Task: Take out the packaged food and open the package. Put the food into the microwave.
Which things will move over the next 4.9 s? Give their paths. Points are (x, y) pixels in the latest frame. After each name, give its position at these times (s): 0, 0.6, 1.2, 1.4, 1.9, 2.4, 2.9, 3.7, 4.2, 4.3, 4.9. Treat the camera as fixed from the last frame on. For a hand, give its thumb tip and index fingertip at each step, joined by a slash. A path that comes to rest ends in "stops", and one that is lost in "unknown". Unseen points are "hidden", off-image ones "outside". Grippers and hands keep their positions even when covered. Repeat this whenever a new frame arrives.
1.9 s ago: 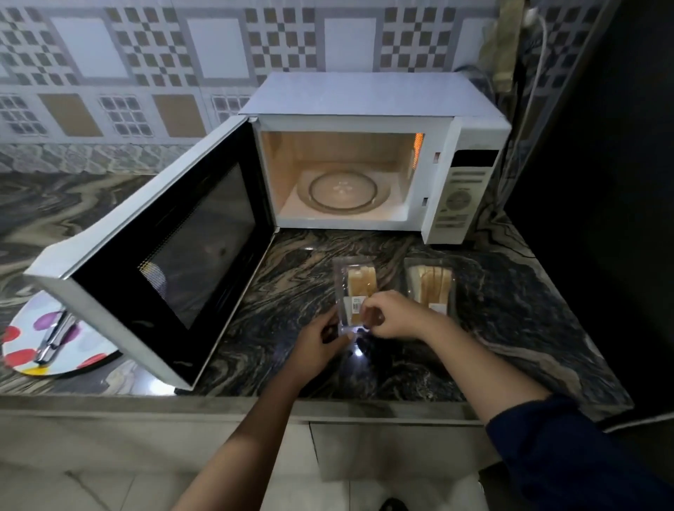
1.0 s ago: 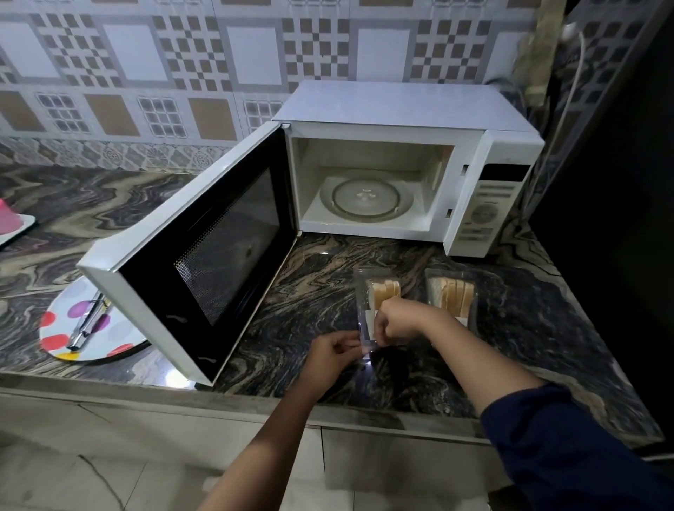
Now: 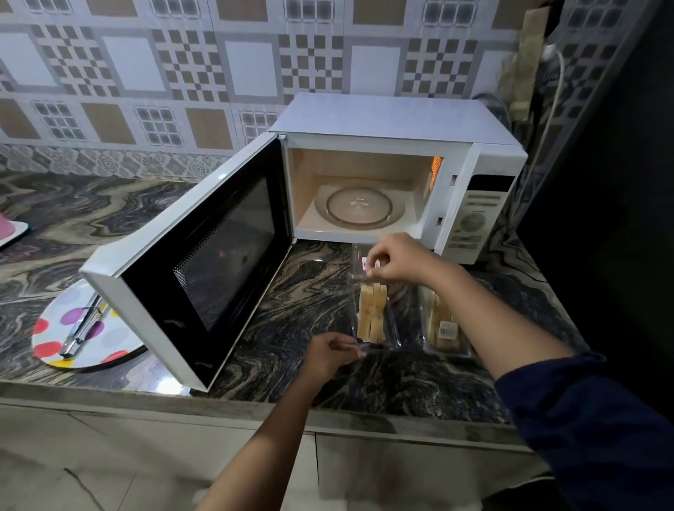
triangular sandwich: (372, 312) (373, 314) (383, 317) (411, 316) (451, 285) (400, 202) (373, 192) (368, 192) stops
left hand: (359, 358)/(354, 345) (368, 348)/(364, 341) (361, 351)/(363, 343) (355, 350)/(360, 343) (349, 341)/(355, 343) (336, 285)/(328, 270) (344, 265)/(335, 249) (344, 267)/(335, 253) (337, 332)/(328, 314) (336, 347)/(327, 324) (420, 377)/(417, 371)
right hand: (369, 272)/(366, 276) (354, 284)/(381, 282) (367, 296)/(387, 294) (396, 293)/(416, 292) (442, 260)/(457, 263) (391, 196)/(408, 202) (363, 175)/(381, 175) (368, 180)/(385, 176) (429, 262)/(429, 257) (444, 284)/(441, 282) (453, 357)/(444, 354)

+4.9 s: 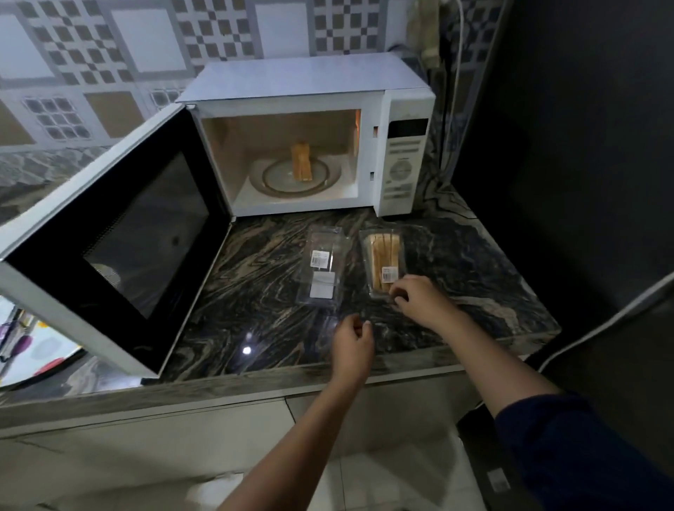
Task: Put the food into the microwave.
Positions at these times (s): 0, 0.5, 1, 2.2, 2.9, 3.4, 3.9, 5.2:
clear plastic sandwich box: (384, 263) (386, 268) (393, 266) (396, 263) (410, 264) (396, 265) stops
triangular sandwich: (384, 260) (384, 260) (384, 260) (389, 268) (419, 272) (490, 316) (432, 259) (280, 178)
left hand: (367, 320)/(365, 316) (389, 310)/(379, 306) (388, 311)/(383, 304) (392, 303)/(392, 300) (393, 304)/(390, 299) (401, 310)/(387, 304) (316, 344)/(304, 320) (278, 233)/(269, 222)
right hand: (396, 296)/(388, 296) (397, 291)/(395, 296) (407, 274)/(399, 278) (372, 258)/(398, 244) (404, 263)/(426, 244) (477, 305)/(503, 289) (417, 245)/(448, 228) (270, 161)/(286, 156)

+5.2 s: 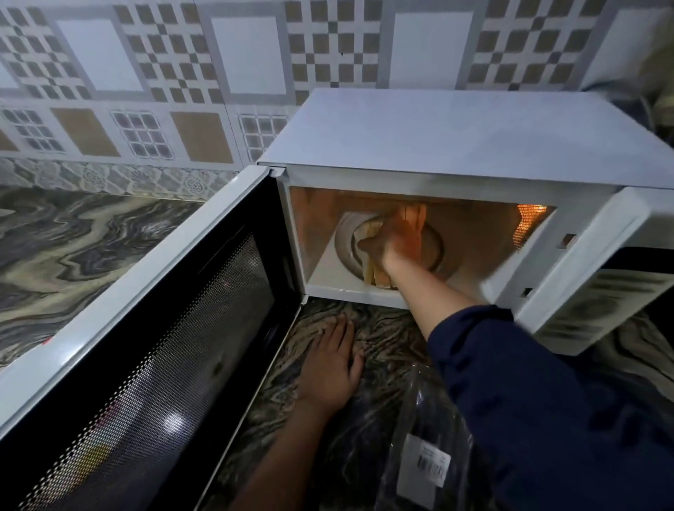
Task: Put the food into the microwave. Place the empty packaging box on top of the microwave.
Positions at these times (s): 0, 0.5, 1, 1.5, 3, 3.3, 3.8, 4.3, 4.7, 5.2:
clear plastic sandwich box: (427, 448) (427, 448) (427, 448) (427, 448) (431, 460) (414, 448) (410, 450) (417, 469) stops
clear plastic sandwich box: (571, 505) (571, 505) (571, 505) (571, 505) (571, 505) (571, 505) (571, 505) (571, 505) (565, 496) (560, 495)
triangular sandwich: (376, 253) (379, 243) (380, 225) (382, 220) (380, 232) stops
left hand: (362, 348)/(351, 315) (362, 350)/(352, 324) (360, 354)/(350, 329) (360, 352)/(353, 327) (389, 489)/outside (377, 503)/(384, 505) outside/(373, 509) (509, 485)/(481, 478) outside outside
right hand: (368, 231)/(390, 224) (367, 272)/(405, 230) (366, 250)/(403, 225) (369, 246)/(402, 222) outside outside outside outside/(643, 496) outside outside

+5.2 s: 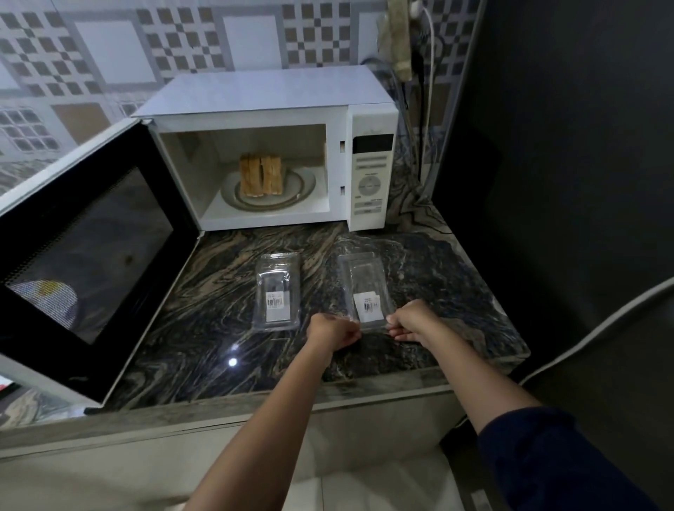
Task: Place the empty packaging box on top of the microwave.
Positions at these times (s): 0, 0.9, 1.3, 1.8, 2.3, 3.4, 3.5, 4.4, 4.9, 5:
clear plastic sandwich box: (278, 292) (277, 289) (279, 284) (283, 286) (287, 292) (217, 53) (219, 51) (230, 67) (232, 72) (232, 72)
clear plastic sandwich box: (365, 291) (361, 288) (359, 286) (354, 290) (347, 292) (316, 53) (312, 56) (300, 67) stops
left hand: (361, 331)/(354, 331) (297, 296)/(237, 280) (306, 308)/(261, 286) (306, 316)/(265, 293) (316, 325)/(270, 271) (244, 84)/(206, 56) (245, 78)/(213, 53) (251, 80)/(216, 72) (195, 68)/(151, 55) (151, 56)/(118, 53)
right hand: (392, 323)/(390, 324) (341, 299)/(390, 267) (343, 310)/(375, 283) (344, 328)/(369, 274) (339, 331)/(363, 275) (296, 83)/(329, 47) (294, 82)/(327, 48) (289, 79)/(306, 75) (310, 57)/(330, 71) (292, 59)/(297, 80)

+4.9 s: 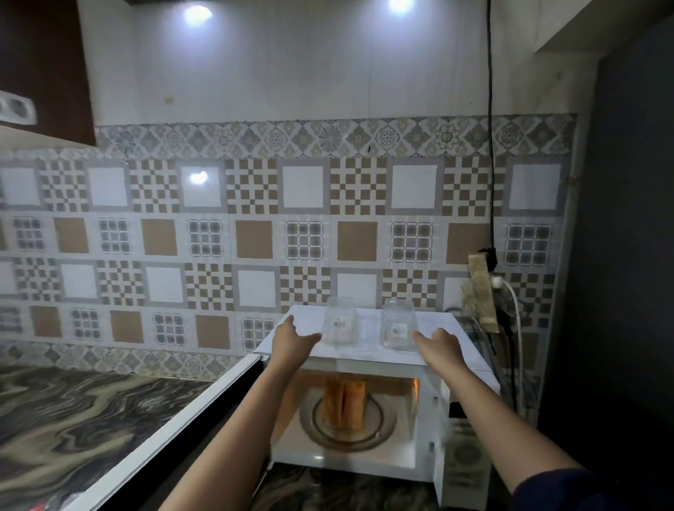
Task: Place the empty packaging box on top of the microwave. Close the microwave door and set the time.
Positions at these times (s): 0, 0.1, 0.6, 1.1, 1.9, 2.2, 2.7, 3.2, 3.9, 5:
white microwave door with dark window: (190, 434) (190, 434) (190, 434) outside (328, 453) (333, 430) (328, 423) (323, 420) (334, 419) (334, 419)
left hand: (320, 331)/(289, 315) (294, 329)/(270, 320) outside outside (414, 503)/outside (432, 450)/(437, 459) (433, 436)/(435, 455) (432, 424)/(433, 440) (430, 429)/(431, 453) (432, 427)/(429, 455)
right hand: (414, 330)/(428, 337) (400, 335)/(403, 353) (97, 453)/(116, 448) outside (408, 467)/(406, 423) (426, 421)/(426, 388) (433, 398)/(452, 359) (432, 386)/(452, 364) (467, 444)/(494, 410) (466, 460)/(479, 434)

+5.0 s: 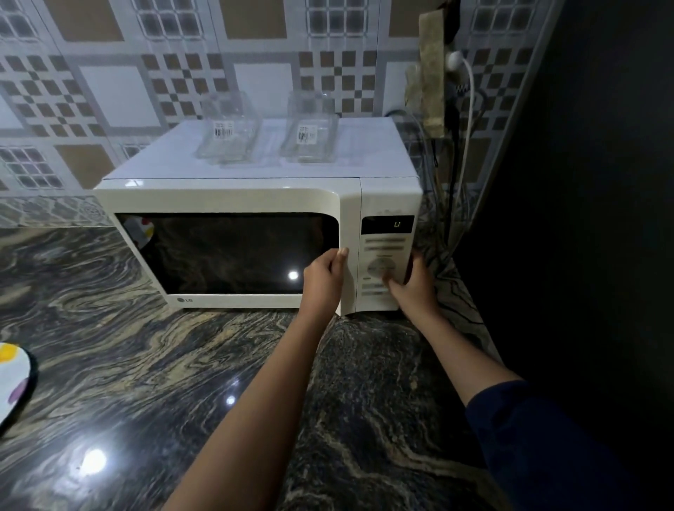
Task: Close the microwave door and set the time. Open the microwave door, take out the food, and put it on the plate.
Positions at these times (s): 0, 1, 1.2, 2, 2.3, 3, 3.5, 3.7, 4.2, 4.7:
left hand: (343, 247)/(340, 274) (337, 349)/(325, 329) (343, 361)/(327, 334) (343, 360)/(327, 331) (343, 360)/(328, 331) (343, 360)/(327, 331) (344, 360)/(328, 331) (345, 361)/(329, 331) (346, 361)/(329, 336) (349, 249)/(349, 262)
right hand: (381, 274)/(399, 249) (391, 341)/(398, 323) (385, 355)/(396, 330) (385, 354)/(396, 328) (385, 354)/(396, 328) (389, 328)/(409, 307) (379, 295)/(397, 282) (379, 293)/(397, 283) (395, 261)/(411, 245) (386, 194)/(374, 167)

